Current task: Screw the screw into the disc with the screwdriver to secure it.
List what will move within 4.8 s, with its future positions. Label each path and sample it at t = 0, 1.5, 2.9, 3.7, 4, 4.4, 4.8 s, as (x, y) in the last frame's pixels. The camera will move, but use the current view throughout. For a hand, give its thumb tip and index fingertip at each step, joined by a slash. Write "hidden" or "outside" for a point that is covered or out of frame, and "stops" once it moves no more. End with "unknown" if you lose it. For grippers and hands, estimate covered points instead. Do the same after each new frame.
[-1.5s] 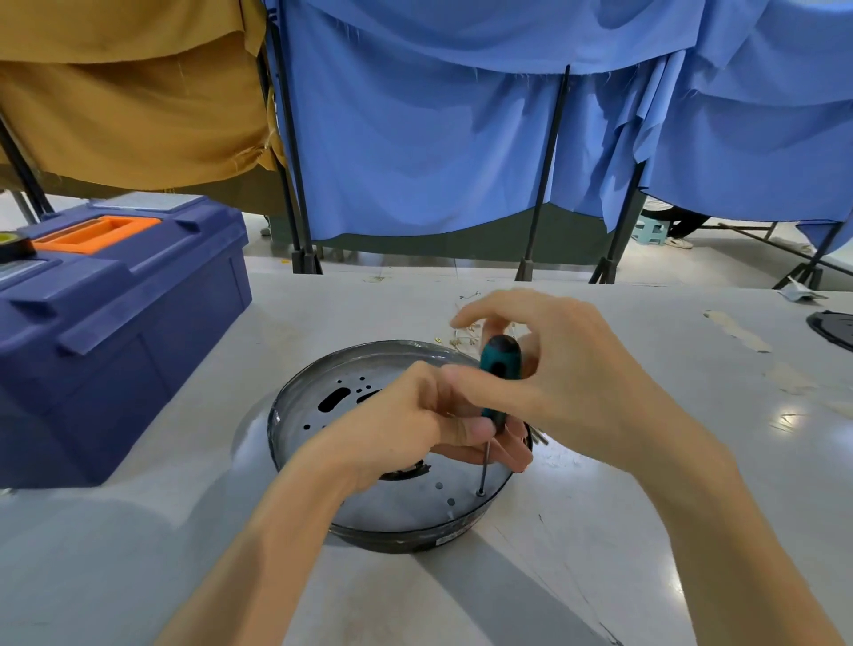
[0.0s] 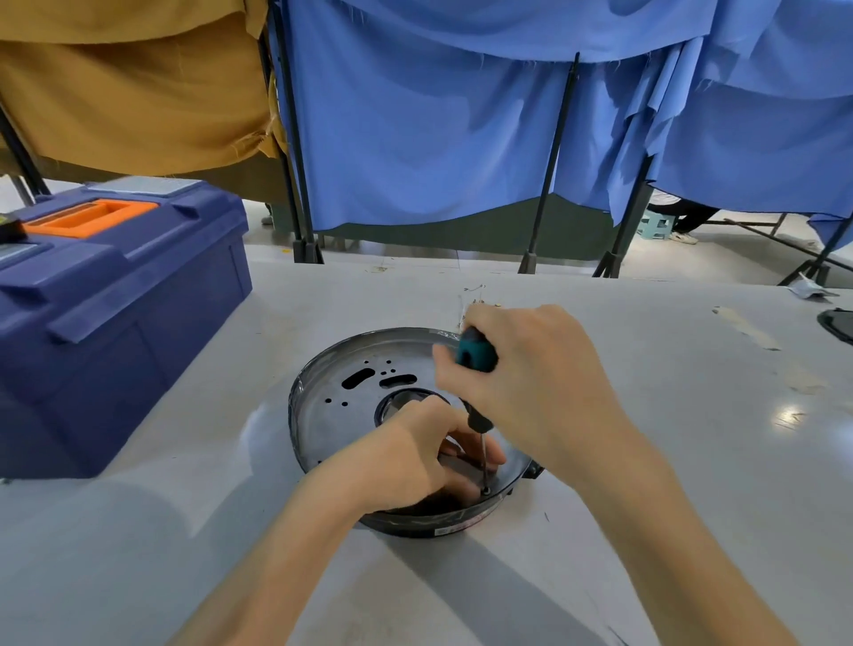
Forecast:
teal-handled screwdriver: (478, 397) (511, 393) (508, 387) (508, 384) (506, 387) (521, 399) (505, 394)
left hand: (468, 487)/(494, 458) (520, 451)/(503, 434) (534, 405)/(537, 415) (505, 383)/(526, 386) (504, 381)/(527, 414) (512, 418)/(532, 407) (501, 432)/(520, 399)
right hand: (430, 346)/(483, 366) (478, 329)/(520, 349) (475, 329)/(513, 345) (478, 330)/(514, 340) (453, 320)/(501, 346) (466, 325)/(548, 364) (462, 347)/(499, 366)

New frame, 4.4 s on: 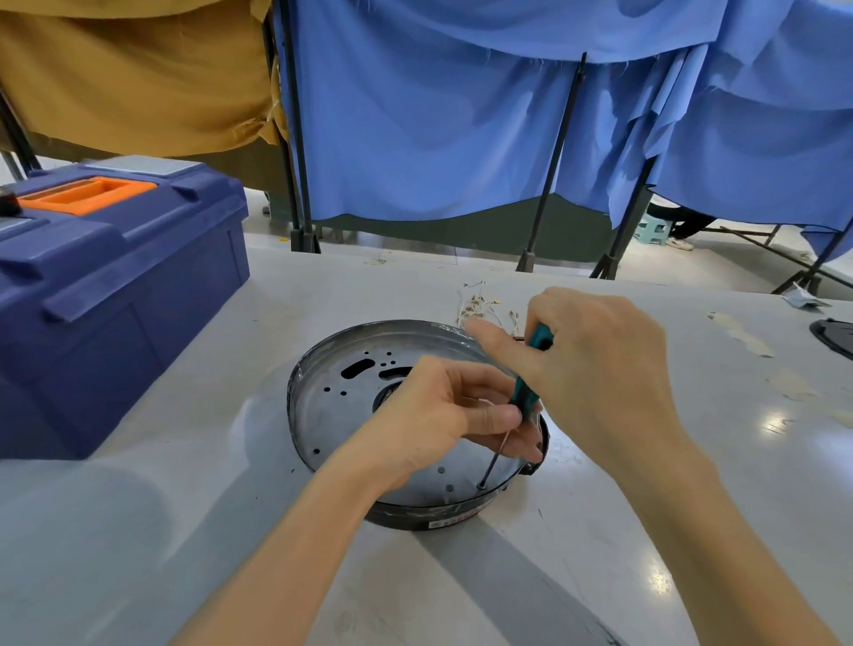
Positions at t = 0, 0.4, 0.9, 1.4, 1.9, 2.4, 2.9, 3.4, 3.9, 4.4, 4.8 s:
round metal disc with black base: (412, 420) (412, 419) (412, 420) (412, 416) (435, 411) (451, 409) (453, 409) (450, 407) (408, 423) (383, 452) (371, 463)
teal-handled screwdriver: (525, 394) (509, 389) (484, 381) (501, 385) (509, 382) (514, 395) (520, 395) (649, 480) (578, 465) (534, 458) (552, 457)
silver screw: (481, 486) (482, 484) (477, 485) (475, 484) (475, 483) (479, 482) (478, 482) (479, 488) (479, 493) (480, 507) (479, 506)
left hand: (514, 414)/(534, 403) (503, 427)/(522, 395) (484, 408)/(508, 409) (508, 416)/(539, 407) (508, 410)/(527, 400) (459, 463)/(478, 422) (456, 464)/(472, 405) (454, 464)/(469, 418) (451, 478)/(433, 434) (449, 505)/(416, 449) (450, 511)/(421, 431)
right hand: (472, 319)/(553, 361) (467, 340)/(503, 361) (454, 320)/(465, 312) (459, 313)/(480, 343) (467, 310)/(497, 349) (482, 326)/(506, 356) (489, 326)/(506, 351) (576, 413)/(599, 452) (525, 400)/(558, 435) (502, 405)/(486, 421) (496, 419)/(477, 421)

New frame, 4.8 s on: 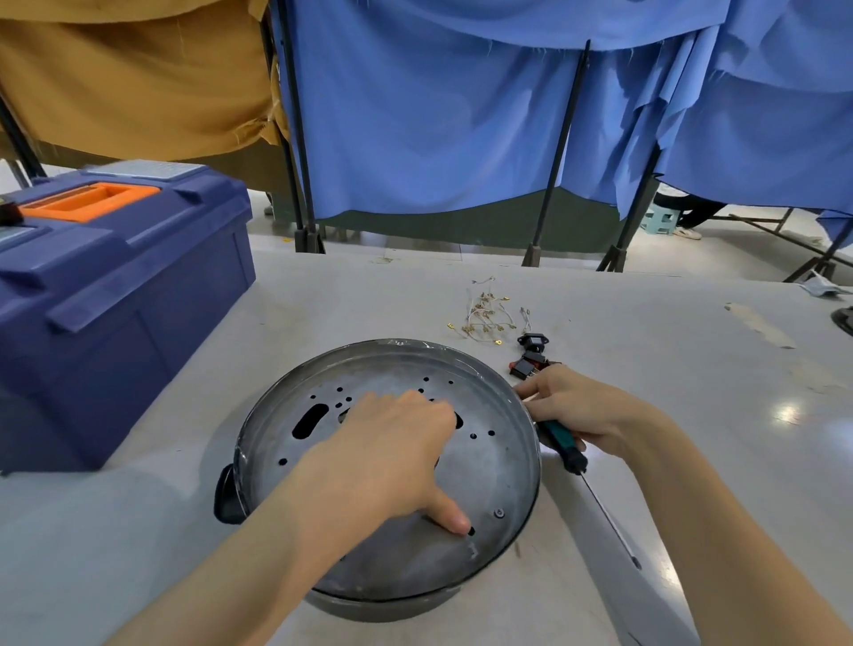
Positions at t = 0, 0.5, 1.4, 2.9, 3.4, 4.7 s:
round metal disc with black base: (386, 470) (397, 485) (402, 504) stops
teal-handled screwdriver: (573, 459) (556, 464) (647, 330) (595, 385) (572, 369) (534, 363)
silver screw: (500, 513) (523, 469) (522, 454) stops
left hand: (471, 520)/(438, 437) (518, 491)/(494, 422) (528, 492)/(516, 425) (527, 492)/(519, 431) (528, 492)/(523, 432) (550, 376)/(569, 399)
right hand: (513, 422)/(493, 423) (492, 392)/(488, 411) (657, 221)/(641, 273) (611, 274)/(602, 321) (562, 329)/(541, 309) (480, 298)/(519, 315)

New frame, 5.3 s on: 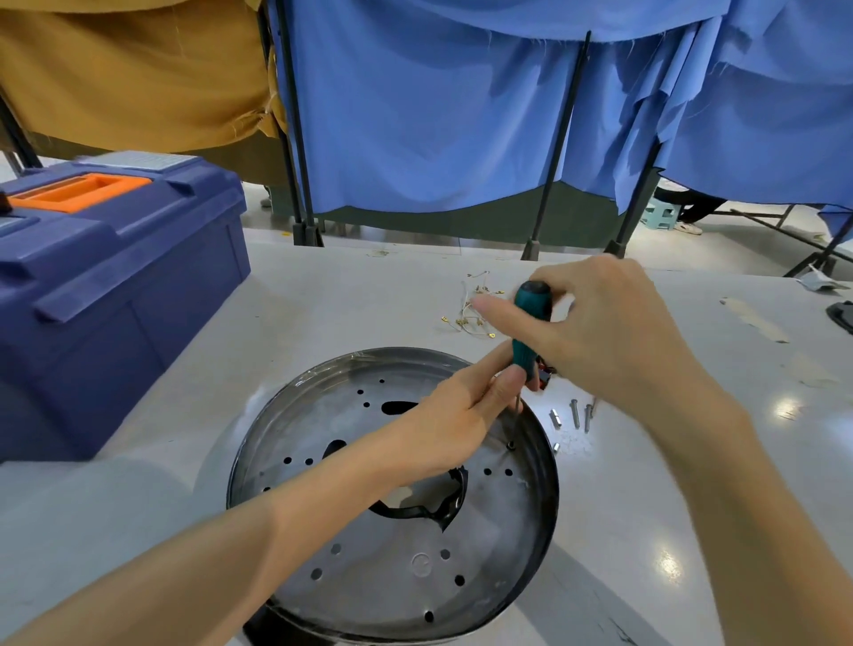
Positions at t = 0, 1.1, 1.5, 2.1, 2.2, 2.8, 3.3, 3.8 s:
teal-handled screwdriver: (525, 353) (518, 353) (514, 352) (519, 353) (533, 353) (534, 359) (548, 357) (536, 356)
left hand: (524, 362)/(547, 385) (541, 372)/(551, 335) (522, 367)/(544, 374) (527, 371)/(545, 388) (538, 377)/(538, 374) (546, 378)/(566, 354) (550, 373)/(553, 373) (533, 370)/(545, 391)
right hand: (481, 296)/(513, 316) (473, 298)/(549, 341) (509, 317)/(500, 290) (499, 312)/(497, 298) (505, 300)/(534, 308) (476, 300)/(551, 337) (504, 284)/(566, 318) (508, 318)/(506, 300)

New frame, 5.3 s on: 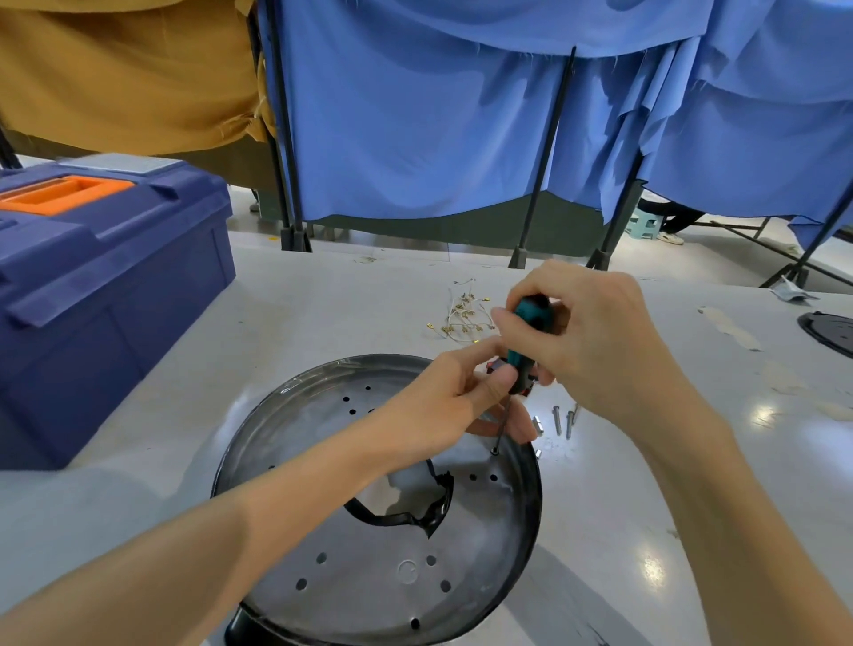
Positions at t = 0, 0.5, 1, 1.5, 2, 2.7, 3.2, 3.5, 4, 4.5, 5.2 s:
round metal disc with black base: (377, 503) (377, 503) (377, 503) (377, 503) (377, 503) (377, 503) (376, 503) (377, 502) (381, 489) (385, 485) (376, 490)
teal-handled screwdriver: (521, 362) (530, 358) (524, 360) (519, 367) (529, 369) (516, 355) (564, 339) (633, 357) (529, 396) (570, 421) (605, 397)
left hand: (516, 367)/(539, 372) (542, 371)/(560, 377) (535, 380)/(545, 371) (525, 386)/(548, 389) (525, 390)/(545, 397) (510, 373)/(534, 381) (501, 461)/(493, 432) (494, 443)/(494, 433) (400, 372)/(384, 361) (385, 343)/(381, 354) (381, 377)/(365, 383)
right hand: (494, 311)/(509, 321) (501, 268)/(548, 336) (516, 288)/(549, 335) (483, 302)/(525, 336) (495, 315)/(512, 332) (486, 301)/(519, 320) (567, 264)/(582, 317) (600, 286)/(603, 307) (509, 411)/(541, 394) (513, 405)/(540, 403) (573, 408)/(575, 407)

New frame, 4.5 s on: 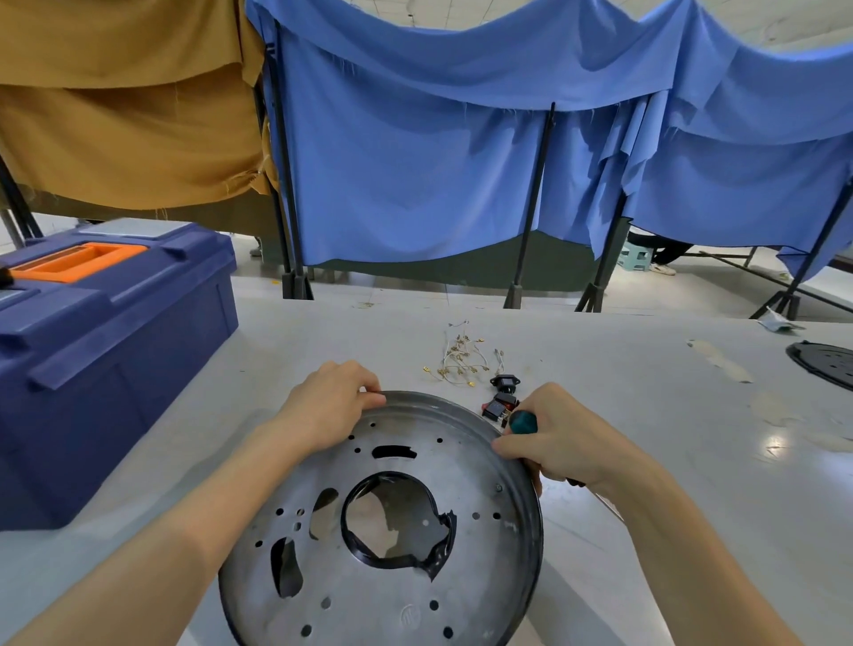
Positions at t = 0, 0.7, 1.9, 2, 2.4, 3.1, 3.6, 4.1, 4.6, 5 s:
round metal disc with black base: (381, 535) (374, 541) (379, 543) (380, 545) (385, 548) (421, 560) (437, 559) stops
teal-handled screwdriver: (560, 464) (597, 437) (612, 479) (612, 480) (632, 447) (520, 389) (462, 399) (464, 406) (450, 411) (438, 408)
silver screw: hidden hidden hidden hidden hidden (463, 406) (424, 421) (426, 432) (412, 439) (410, 438)
left hand: (380, 391)/(377, 401) (377, 424)/(362, 431) (378, 424)/(367, 428) (379, 426)/(370, 429) (367, 416)/(362, 416) (383, 439)/(376, 452) (392, 439)/(389, 441) (389, 444)/(381, 442) stops
right hand: (505, 449)/(531, 447) (567, 449)/(569, 448) (583, 463)/(577, 452) (582, 464)/(575, 451) (587, 432)/(584, 428) (473, 399)/(486, 404) (425, 413)/(435, 412) (430, 422)/(442, 420) (416, 426)/(422, 422) (407, 425)/(413, 416)

